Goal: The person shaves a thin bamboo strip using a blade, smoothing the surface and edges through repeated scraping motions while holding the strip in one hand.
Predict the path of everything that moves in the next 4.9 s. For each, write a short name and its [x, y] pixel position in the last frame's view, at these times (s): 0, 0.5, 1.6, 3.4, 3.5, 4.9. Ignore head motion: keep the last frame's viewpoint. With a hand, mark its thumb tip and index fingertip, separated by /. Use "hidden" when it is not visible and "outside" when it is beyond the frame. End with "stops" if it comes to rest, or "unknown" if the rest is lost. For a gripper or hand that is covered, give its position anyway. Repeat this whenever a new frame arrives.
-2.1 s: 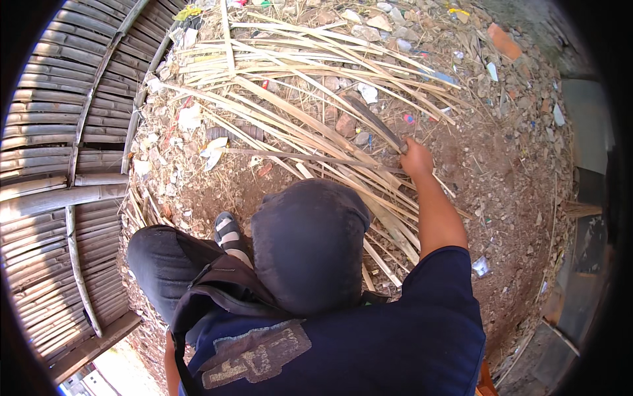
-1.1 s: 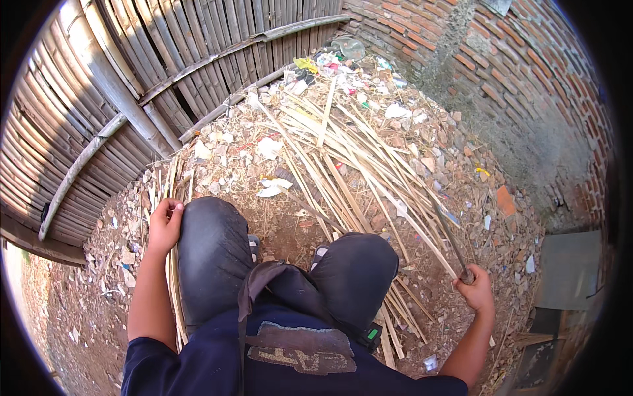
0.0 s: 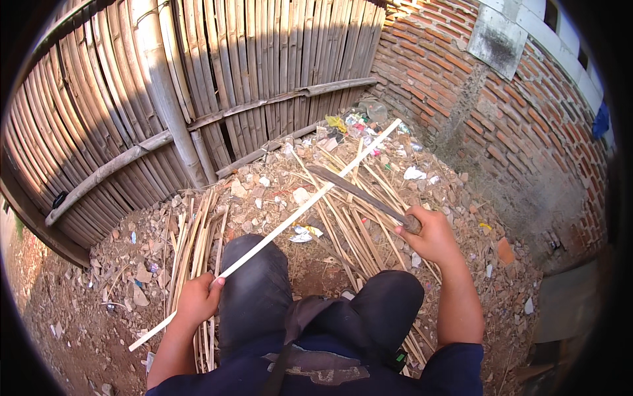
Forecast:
machete with a dark blade: [363, 196] [287, 221] [274, 233] [274, 229] [282, 216] [266, 232]
thin bamboo strip: [277, 232] [273, 242] stops
right hand: [398, 231]/[408, 221] [326, 244]/[325, 233] [324, 244]/[321, 235] [325, 243]/[320, 235] [327, 243]/[322, 235] [319, 244]/[317, 235]

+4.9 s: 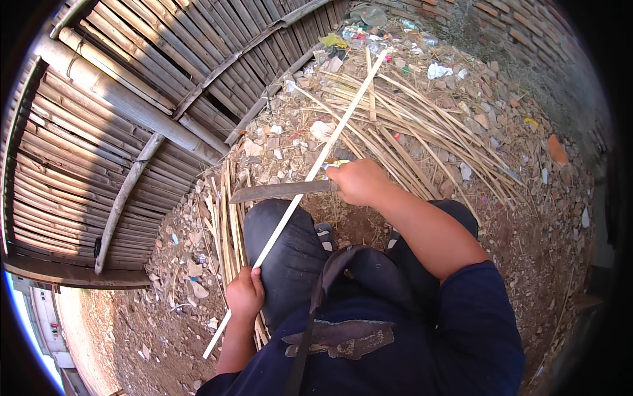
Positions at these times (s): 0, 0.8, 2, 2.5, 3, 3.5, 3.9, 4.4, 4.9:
machete with a dark blade: [285, 189] [291, 181] [289, 184] [317, 134] [305, 143] [299, 163] [300, 154] [305, 152] [302, 165]
thin bamboo strip: [296, 202] [295, 202] [291, 204] [291, 208] stops
left hand: [255, 268]/[251, 277] [260, 276]/[251, 283] [252, 276]/[245, 286] [241, 298]/[238, 306] [234, 305]/[232, 313] [234, 305]/[231, 312] [232, 304]/[229, 311] [230, 303]/[226, 310] [230, 299]/[226, 307]
right hand: [348, 186]/[344, 174] [351, 186]/[346, 175] [353, 188]/[347, 179] [370, 161]/[366, 149] [363, 163]/[364, 150] [365, 165]/[360, 152] [364, 162]/[361, 150] [369, 162]/[366, 151] [367, 170]/[358, 157]

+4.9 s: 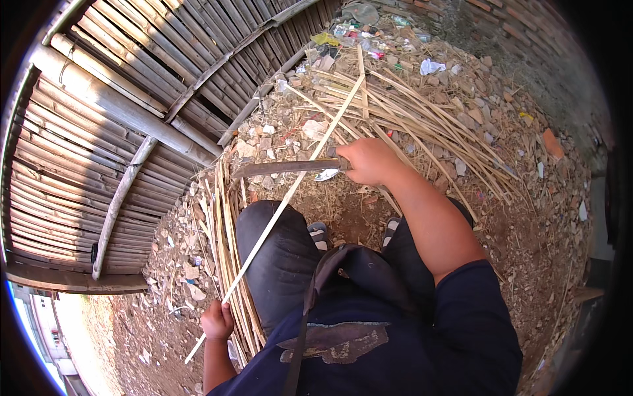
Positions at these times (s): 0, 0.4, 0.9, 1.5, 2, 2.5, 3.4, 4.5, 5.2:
machete with a dark blade: [291, 166] [292, 150] [310, 123] [301, 143] [289, 169] [283, 172] [285, 162] [272, 198] [277, 159]
thin bamboo strip: [280, 210] [277, 210] [283, 210] [265, 202] [288, 207] [285, 206] [283, 200] [281, 206] [272, 200]
left hand: [226, 303]/[222, 311] [224, 302]/[221, 309] [226, 297]/[221, 305] [229, 283]/[225, 284] [247, 284]/[246, 293] [250, 283]/[249, 292] [249, 278]/[248, 288] [249, 285]/[248, 298] [245, 284]/[245, 297]
right hand: [357, 169]/[347, 156] [356, 163]/[352, 149] [365, 148]/[364, 136] [363, 160]/[358, 145] [353, 176]/[347, 166] [350, 179]/[341, 168] [341, 180]/[336, 169] [333, 184]/[326, 175] [338, 173]/[333, 163]

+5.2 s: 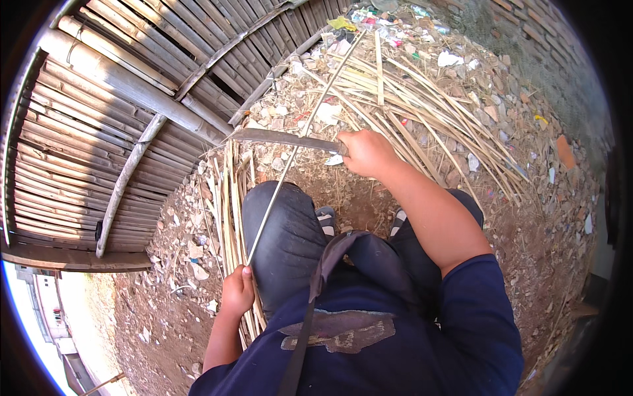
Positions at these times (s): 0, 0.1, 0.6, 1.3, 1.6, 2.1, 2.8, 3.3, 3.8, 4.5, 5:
machete with a dark blade: [289, 140] [282, 163] [282, 167] [295, 147] [294, 144] [302, 139] [283, 197] [294, 139] [355, 82] [294, 151] [294, 140]
thin bamboo strip: [281, 181] [283, 182] [288, 186] [295, 190] [294, 187] [294, 185] [294, 179] [287, 183] stops
left hand: [249, 266]/[248, 279] [249, 266]/[248, 279] [254, 271]/[253, 283] [254, 274]/[250, 284] [254, 273]/[252, 284] [253, 271]/[251, 282] [256, 270]/[257, 282] [249, 276]/[252, 286] [239, 284]/[238, 294] [248, 278]/[246, 285] [245, 277]/[244, 286]
right hand: [350, 158]/[346, 148] [344, 167]/[339, 156] [344, 165]/[337, 154] [356, 151]/[350, 146] [354, 153]/[351, 146] [360, 150]/[360, 141] [347, 179]/[341, 174] [355, 154]/[353, 145] [388, 126]/[389, 116] [356, 162]/[349, 151] [353, 161]/[349, 149]

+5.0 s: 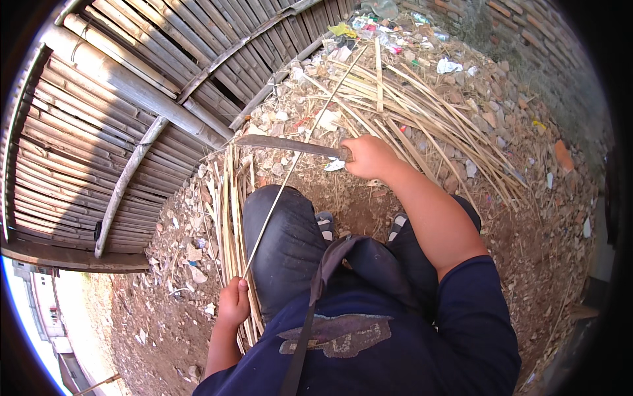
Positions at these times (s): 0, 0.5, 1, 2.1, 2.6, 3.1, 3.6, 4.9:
machete with a dark blade: [293, 146] [294, 145] [288, 153] [293, 157] [296, 150] [293, 154] [279, 186] [276, 178]
thin bamboo strip: [284, 185] [288, 187] [292, 189] [293, 186] [291, 185] [292, 187] [298, 188] [292, 183]
left hand: [243, 280]/[242, 289] [245, 280]/[245, 291] [244, 281]/[242, 293] [243, 272]/[246, 276] [253, 272]/[250, 282] stops
right hand: [350, 167]/[346, 155] [352, 163]/[346, 154] [350, 169]/[345, 160] [354, 165]/[346, 153] [352, 165]/[347, 154] [352, 163]/[350, 155] [344, 176]/[338, 165] [342, 177]/[334, 168]

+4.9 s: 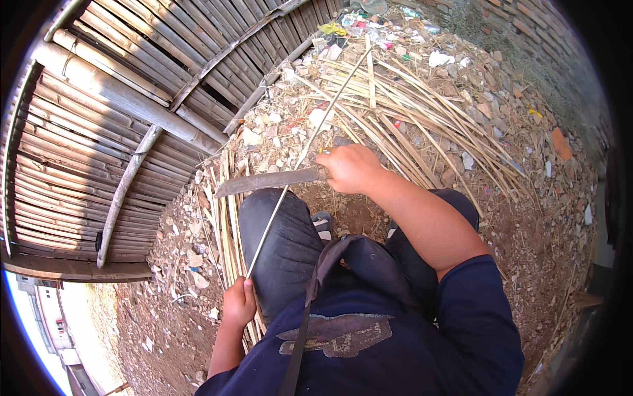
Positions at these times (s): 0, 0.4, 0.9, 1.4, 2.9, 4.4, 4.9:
machete with a dark blade: [271, 180] [274, 157] [283, 148] [265, 204] [331, 91] [292, 155] [285, 158]
thin bamboo strip: [288, 184] [281, 183] [284, 187] [288, 186] [286, 181] [294, 177] [288, 170]
right hand: [336, 176]/[329, 168] [338, 166]/[333, 156] [340, 162]/[337, 154] [326, 186]/[320, 179] [363, 130]/[366, 124] [344, 169]/[339, 163] [345, 166]/[337, 157]

